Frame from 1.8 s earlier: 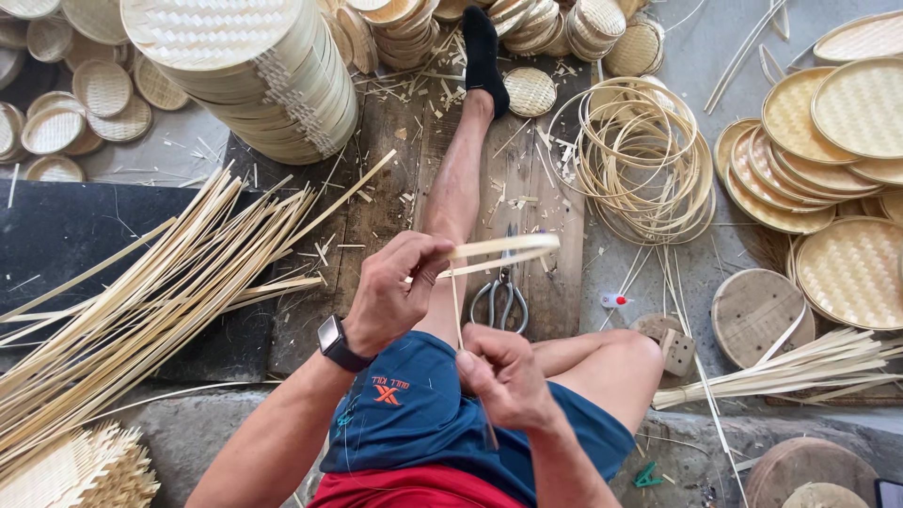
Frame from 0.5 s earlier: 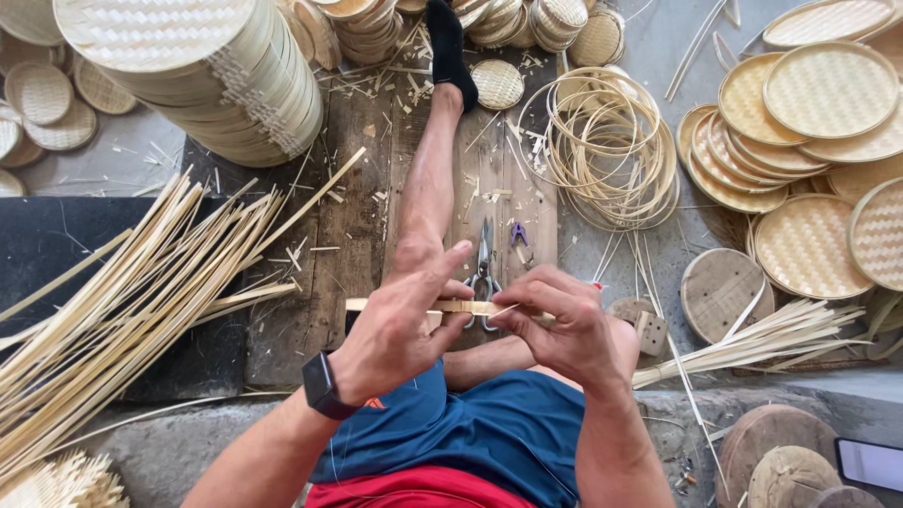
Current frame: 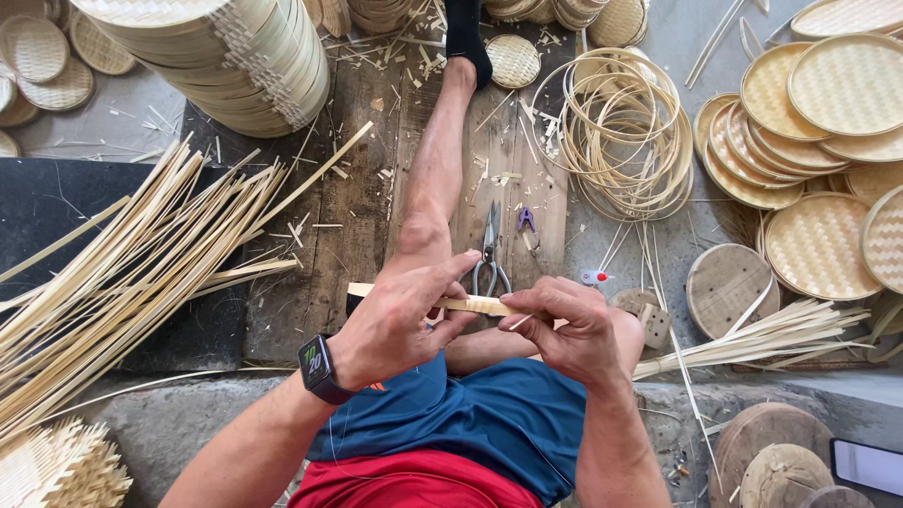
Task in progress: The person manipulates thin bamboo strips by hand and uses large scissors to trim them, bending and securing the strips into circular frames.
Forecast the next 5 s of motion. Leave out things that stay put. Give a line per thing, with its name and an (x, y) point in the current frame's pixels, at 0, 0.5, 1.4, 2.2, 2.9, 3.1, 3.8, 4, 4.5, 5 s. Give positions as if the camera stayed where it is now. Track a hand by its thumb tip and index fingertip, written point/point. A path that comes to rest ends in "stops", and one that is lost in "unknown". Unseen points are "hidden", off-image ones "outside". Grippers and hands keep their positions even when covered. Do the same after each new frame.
bamboo strip hoop: (459, 302) (469, 294) (449, 350) (473, 364) (461, 377) (455, 373) hidden hidden hidden hidden
thin bamboo binding strip: (519, 323) (524, 298) (532, 261) (494, 263) (527, 294) (535, 299) (545, 279) (512, 281) (488, 278) (557, 281)
left hand: (467, 322)/(474, 255) (429, 271)/(426, 246) (431, 264)/(424, 286) (424, 255)/(433, 300) (418, 282)/(406, 311) (416, 282)/(411, 311) (246, 298)/(234, 272) (244, 275)/(242, 275) (237, 271)/(236, 266) (220, 264)/(223, 262)
right hand: (504, 323)/(508, 302) (574, 274)/(556, 261) (500, 265)/(511, 295) (439, 301)/(432, 282) (473, 288)/(484, 289) (490, 296)/(493, 295) (533, 275)/(527, 280) (497, 282)/(492, 290) (480, 289)/(475, 294) (478, 282)/(471, 289)

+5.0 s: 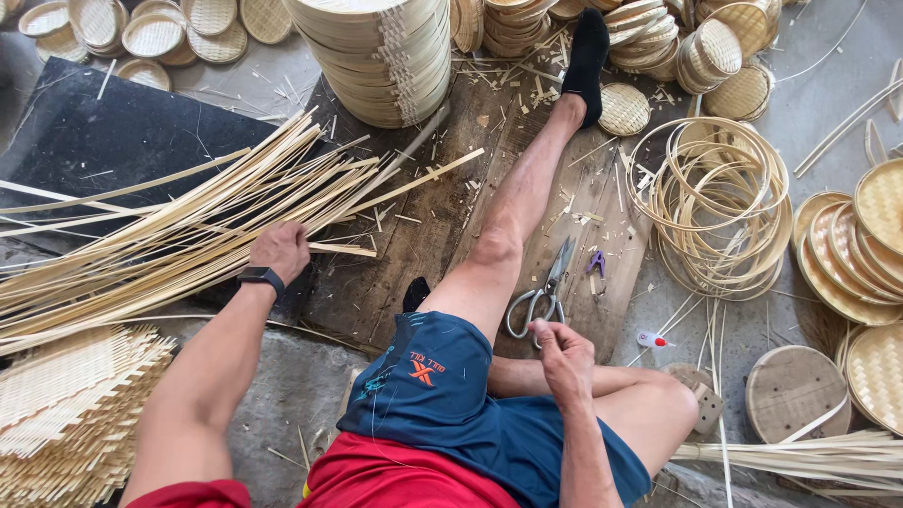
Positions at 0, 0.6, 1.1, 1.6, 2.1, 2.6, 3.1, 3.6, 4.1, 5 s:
flat bamboo strip: (317, 226) (516, 322) (491, 301) (471, 291) (475, 291) (480, 296) (526, 284) (553, 252) (570, 321) (557, 274)
thin bamboo binding strip: (619, 344) (724, 379) (755, 336) (599, 313) (589, 310) (590, 312) (634, 300) (545, 300) (537, 318) (554, 336)
left hand: (304, 236)/(307, 234) (347, 292)/(350, 289) (223, 177)/(229, 176) (499, 250)/(482, 268) (507, 276)/(487, 283) (510, 293)/(496, 309) (507, 261)/(512, 281) (520, 293)/(532, 294) (527, 333)/(530, 346) (531, 307)/(530, 311)
right hand: (538, 322)/(528, 326) (756, 343)/(776, 353) (747, 305)/(788, 294) (552, 309)/(521, 286) (542, 302)/(528, 283) (544, 308)/(533, 284) (625, 305)/(625, 265) (555, 312)/(555, 308) (543, 299)/(544, 298) (571, 375)/(565, 375)

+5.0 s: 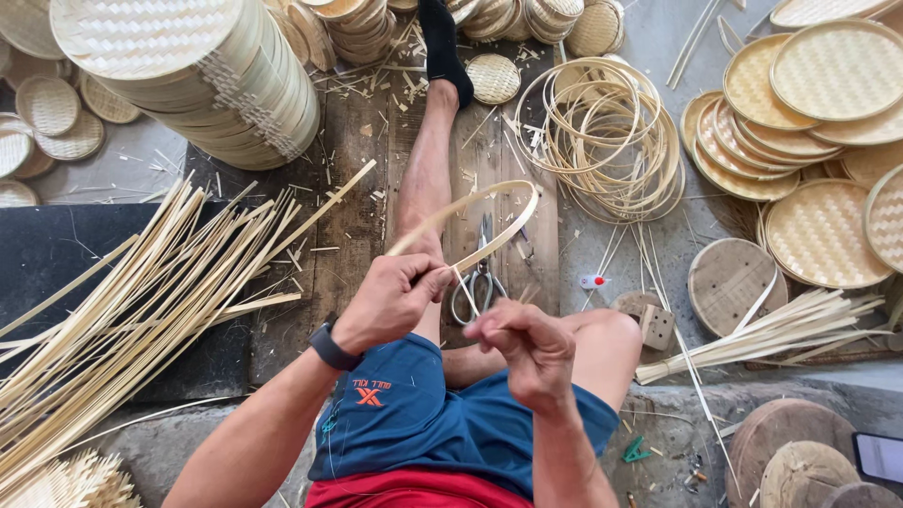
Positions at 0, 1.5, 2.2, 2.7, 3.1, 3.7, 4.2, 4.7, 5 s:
flat bamboo strip: (463, 237) (440, 233) (501, 263) (457, 258) (476, 239) (436, 369) (370, 339) (380, 353) (424, 372)
thin bamboo binding strip: (467, 296) (445, 277) (471, 290) hidden hidden hidden hidden hidden hidden
left hand: (449, 276)/(451, 281) (445, 292)/(450, 285) (463, 316)/(473, 313) (429, 277)/(430, 254) (378, 274)/(389, 277) (409, 276)/(411, 271) (430, 290)/(438, 289) (434, 279)/(436, 293) (439, 272)/(428, 290)
right hand: (494, 327)/(489, 329) (470, 295)/(469, 284) (466, 264)/(459, 269) (444, 278)/(435, 275) (393, 275)/(389, 276) (435, 282)/(431, 271) (444, 299)/(441, 293) (447, 289)/(450, 290) (454, 292)/(450, 281)

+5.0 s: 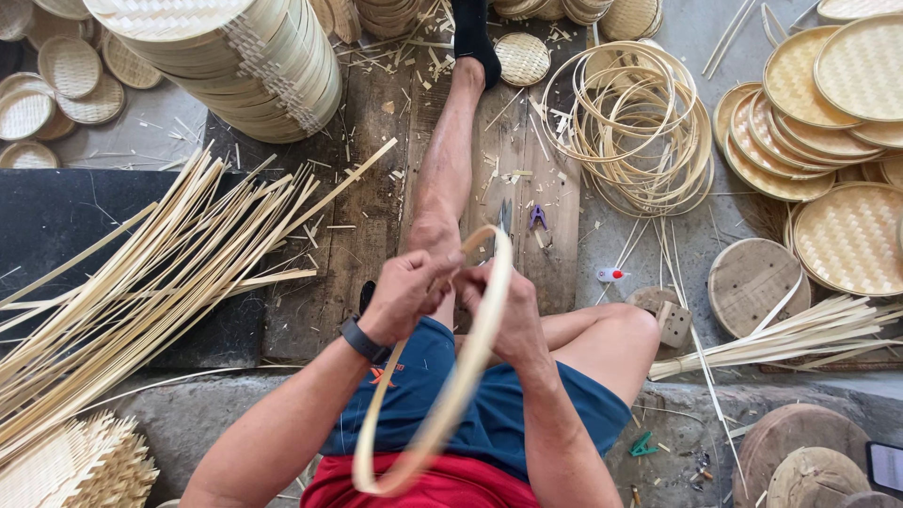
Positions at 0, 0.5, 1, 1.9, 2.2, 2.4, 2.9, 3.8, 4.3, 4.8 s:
flat bamboo strip: (433, 358) (456, 239) (468, 219) (428, 177) (437, 196) (432, 202) (429, 221) (489, 326) (503, 357) (467, 334)
large metal scissors: (505, 219) (505, 219) (505, 219) (513, 271) (477, 300) (475, 304) (507, 284) (487, 256) stops
thin bamboo binding strip: hidden (460, 257) (448, 250) (440, 201) (454, 218) (455, 219) hidden hidden hidden hidden
left hand: (452, 259)/(440, 276) (449, 255)/(457, 233) (426, 240)/(429, 215) (405, 214)/(411, 204) (419, 230)/(423, 221) (421, 235)/(425, 227) (401, 229)/(404, 221) (425, 201)/(464, 257) (445, 208)/(447, 279) (439, 236)/(422, 262)
right hand: (467, 280)/(464, 268) (479, 258)/(462, 272) (472, 274)/(463, 293) (493, 307)/(503, 301) (465, 338)/(494, 314) (464, 341)/(493, 320) (484, 312)/(506, 310) (445, 268)/(455, 245) (463, 269)/(475, 274) (510, 249)/(505, 270)

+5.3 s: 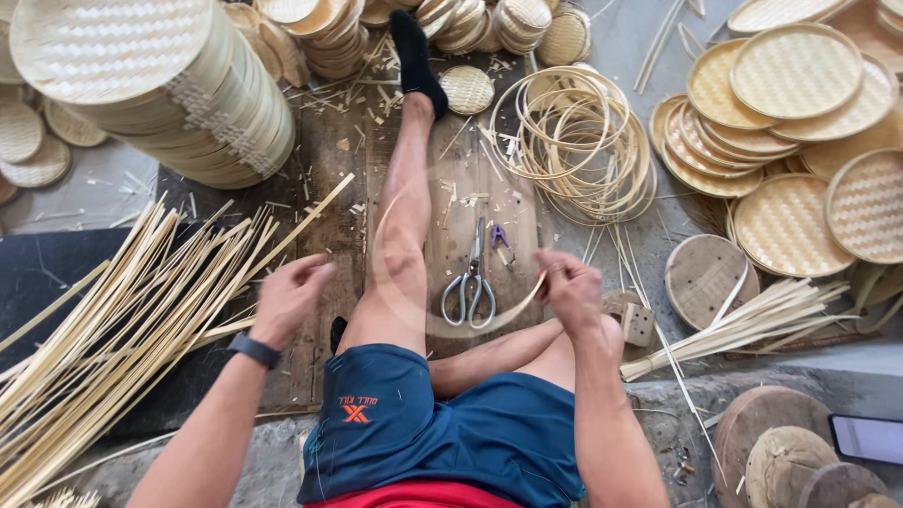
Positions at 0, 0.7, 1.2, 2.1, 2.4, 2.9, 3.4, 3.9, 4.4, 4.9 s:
flat bamboo strip: hidden hidden (403, 300) (366, 323) (361, 305) (369, 310) (402, 313) (378, 269) (399, 246) (430, 212)
thin bamboo binding strip: hidden hidden hidden hidden hidden hidden (723, 360) (723, 360) (693, 344) (693, 321)
left hand: (328, 270)/(319, 260) (211, 313)/(203, 310) (357, 321)/(360, 319) (208, 244)/(240, 249) (362, 262)/(361, 279) (394, 287)/(386, 302) (358, 292)/(364, 311) (310, 263)/(311, 272) unknown
right hand: (546, 259)/(534, 258) (518, 296)/(515, 297) (618, 271)/(615, 258) (481, 255)/(481, 235) (429, 289)/(384, 281) (419, 291)/(401, 282) (459, 282)/(464, 272) (601, 293)/(607, 279) (724, 448)/(729, 447) (642, 353)/(654, 346)

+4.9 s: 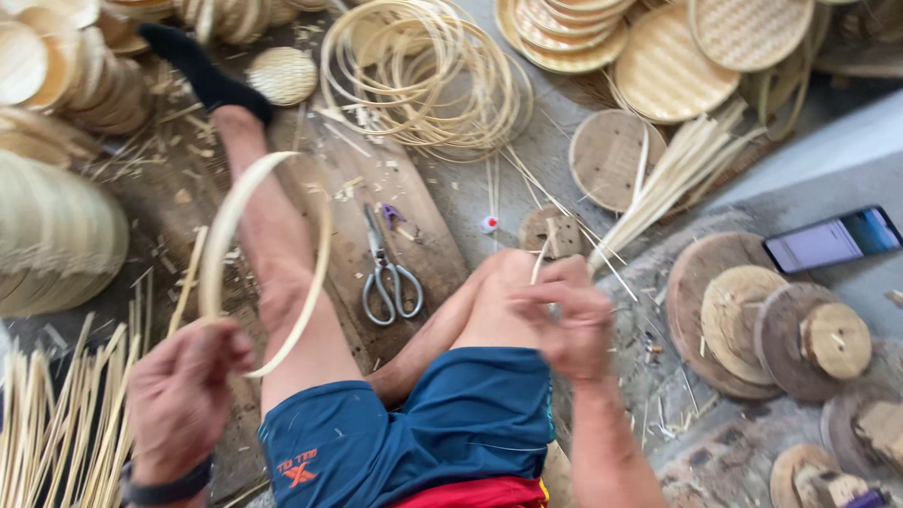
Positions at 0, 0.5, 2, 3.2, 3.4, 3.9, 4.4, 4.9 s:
flat bamboo strip: (265, 265) (309, 272) (340, 280) (395, 305) (384, 309) (334, 276) (279, 313) (319, 310)
thin bamboo binding strip: (542, 257) (362, 292) (278, 218) (423, 357) (395, 361) (328, 372) (304, 350) (286, 333)
left hand: (198, 338)/(225, 329) (278, 335)/(304, 329) (331, 330)/(344, 338) (367, 383)/(379, 383) (353, 369)/(365, 356) (311, 338)/(322, 334) (320, 345)/(329, 330) (275, 342)/(263, 330)
right hand: (519, 303)/(524, 293) (314, 331)/(315, 327) (352, 350)/(352, 350) (353, 309)/(346, 316) (329, 334)/(328, 339) (342, 369)/(344, 372) (328, 352)/(331, 339) (281, 330)/(270, 334)

